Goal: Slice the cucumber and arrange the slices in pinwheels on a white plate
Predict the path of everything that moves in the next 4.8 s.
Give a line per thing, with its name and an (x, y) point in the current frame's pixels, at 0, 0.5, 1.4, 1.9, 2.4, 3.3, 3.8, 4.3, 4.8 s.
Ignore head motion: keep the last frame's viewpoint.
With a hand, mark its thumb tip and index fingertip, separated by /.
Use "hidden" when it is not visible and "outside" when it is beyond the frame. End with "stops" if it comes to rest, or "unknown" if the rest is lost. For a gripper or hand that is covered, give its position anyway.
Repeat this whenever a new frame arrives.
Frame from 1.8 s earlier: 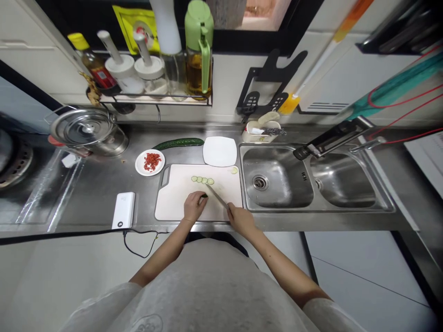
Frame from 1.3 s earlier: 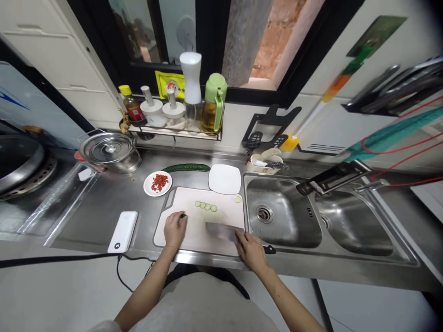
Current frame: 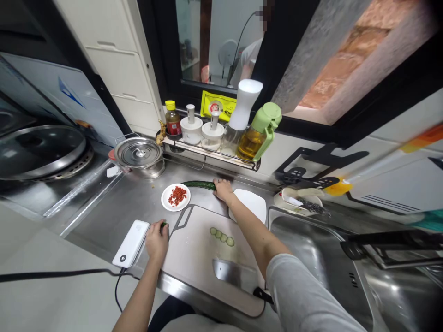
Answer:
kitchen knife with black handle: (242, 279) (242, 279) (242, 279) (240, 276) (245, 285) (224, 284) (223, 285) (224, 289) (222, 284)
long dark green cucumber: (202, 184) (207, 180) (195, 249) (187, 261) (178, 266) (189, 271) stops
left hand: (165, 225)/(164, 220) (166, 225)/(164, 218) (195, 224)/(199, 224) (198, 255)/(200, 247) (196, 267)/(200, 253) (207, 275)/(212, 262) (209, 276)/(217, 264) stops
right hand: (215, 191)/(215, 182) (215, 186)/(217, 181) (205, 274)/(205, 259) (253, 297)/(246, 287) (258, 308)/(255, 300) (230, 318)/(227, 310) (228, 318)/(225, 310) (229, 326)/(226, 313) (226, 314)/(223, 299)

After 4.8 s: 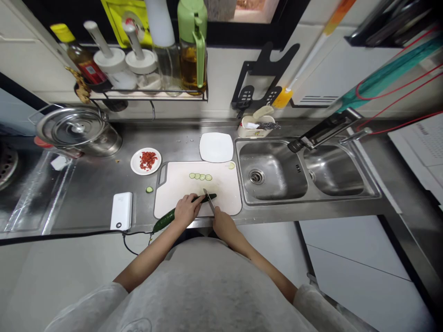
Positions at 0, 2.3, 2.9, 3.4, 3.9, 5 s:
kitchen knife with black handle: (211, 205) (230, 185) (231, 188) (231, 191) (231, 188) (218, 201)
long dark green cucumber: (183, 209) (167, 211) (173, 205) (177, 203) (181, 205) (186, 205)
dark green cucumber tip: (214, 196) (132, 183) (153, 131) (157, 133) stops
left hand: (200, 203)/(204, 195) (198, 199)/(199, 195) (201, 201)/(203, 193) (200, 201)/(204, 193) (203, 199)/(207, 192) (205, 196)/(209, 190)
right hand: (218, 219)/(214, 213) (139, 181)/(137, 178) (154, 135)/(156, 132) (227, 177)/(228, 175) (236, 201)/(234, 196) (225, 211)/(223, 210)

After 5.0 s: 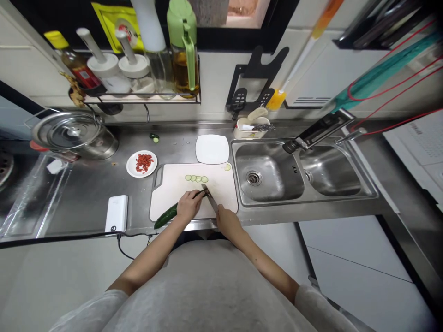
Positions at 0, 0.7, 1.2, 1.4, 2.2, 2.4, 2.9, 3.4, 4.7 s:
kitchen knife with black handle: (213, 203) (213, 203) (213, 205) (213, 206) (228, 197) (227, 197) (228, 200) (231, 201) (229, 196)
long dark green cucumber: (180, 207) (180, 205) (180, 205) (179, 205) (179, 205) (181, 202) (181, 202) (181, 202) (185, 197)
thin round cucumber slice: hidden hidden hidden hidden (205, 192) (203, 192) (183, 177) stops
left hand: (201, 198)/(205, 192) (201, 198)/(205, 192) (201, 198)/(205, 192) (201, 197)/(205, 192) (203, 193)/(203, 186) (203, 192)/(203, 190) (181, 176)/(182, 175) (182, 175)/(184, 174) (196, 196)/(197, 186)
right hand: (220, 213)/(218, 211) (220, 213)/(218, 212) (221, 215)/(218, 213) (219, 215)/(216, 212) (235, 202)/(228, 190) (233, 202)/(225, 191) (236, 206)/(230, 193) (239, 208)/(235, 193) (234, 203)/(233, 202)

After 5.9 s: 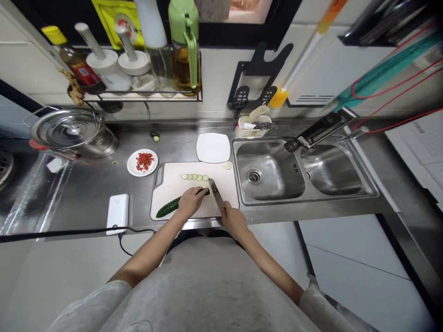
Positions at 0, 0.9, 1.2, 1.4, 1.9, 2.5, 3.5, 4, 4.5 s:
kitchen knife with black handle: (219, 200) (216, 203) (217, 204) (216, 204) (216, 205) (214, 203) (232, 207) (234, 205) (235, 203)
thin round cucumber slice: hidden hidden hidden hidden hidden hidden (208, 195) (179, 176) (179, 176)
left hand: (203, 195)/(208, 189) (203, 194)/(208, 189) (203, 194)/(208, 189) (202, 195)/(208, 189) (203, 194)/(208, 189) (202, 194)/(208, 188) (209, 193)/(209, 193) (176, 175)/(177, 174) (175, 176)/(176, 175)
right hand: (224, 209)/(224, 205) (222, 213)/(221, 211) (222, 214)/(220, 212) (222, 215)/(220, 213) (222, 216)/(220, 213) (220, 215)/(218, 211) (237, 214)/(232, 199) (242, 214)/(240, 201) (241, 212)/(240, 200)

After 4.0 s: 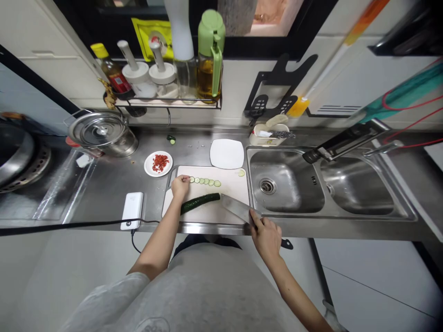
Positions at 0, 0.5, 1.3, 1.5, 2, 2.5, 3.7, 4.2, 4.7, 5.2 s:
kitchen knife with black handle: (246, 214) (246, 212) (247, 211) (248, 209) (246, 216) (249, 216) (235, 210) (232, 212) stops
left hand: (189, 179)/(189, 178) (187, 180)/(188, 179) (189, 178)/(191, 179) (194, 180)/(194, 177) (212, 198)/(211, 192) (226, 199)/(220, 190) (214, 201)/(218, 195) stops
right hand: (253, 225)/(252, 211) (252, 222)/(252, 210) (254, 220)/(253, 209) (254, 218)/(253, 209) (249, 216)/(246, 221) (251, 217)/(248, 221) (241, 219)/(241, 219) (238, 221)/(237, 221) stops

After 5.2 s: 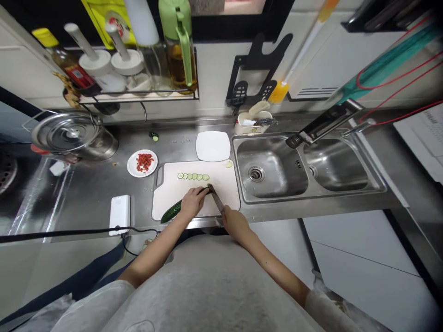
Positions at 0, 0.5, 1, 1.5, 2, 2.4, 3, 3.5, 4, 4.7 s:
kitchen knife with black handle: (219, 205) (218, 204) (217, 204) (216, 203) (236, 201) (234, 203) (238, 201) (240, 200) (232, 203) (224, 203)
thin round cucumber slice: hidden hidden hidden hidden (216, 187) (208, 187) (178, 175) stops
left hand: (202, 195)/(209, 189) (202, 195)/(209, 189) (202, 195)/(208, 188) (202, 194)/(208, 188) (210, 186)/(210, 178) (205, 184)/(207, 184) (175, 175)/(176, 173) (188, 183)/(189, 178) (203, 193)/(206, 189) (203, 193)/(209, 188)

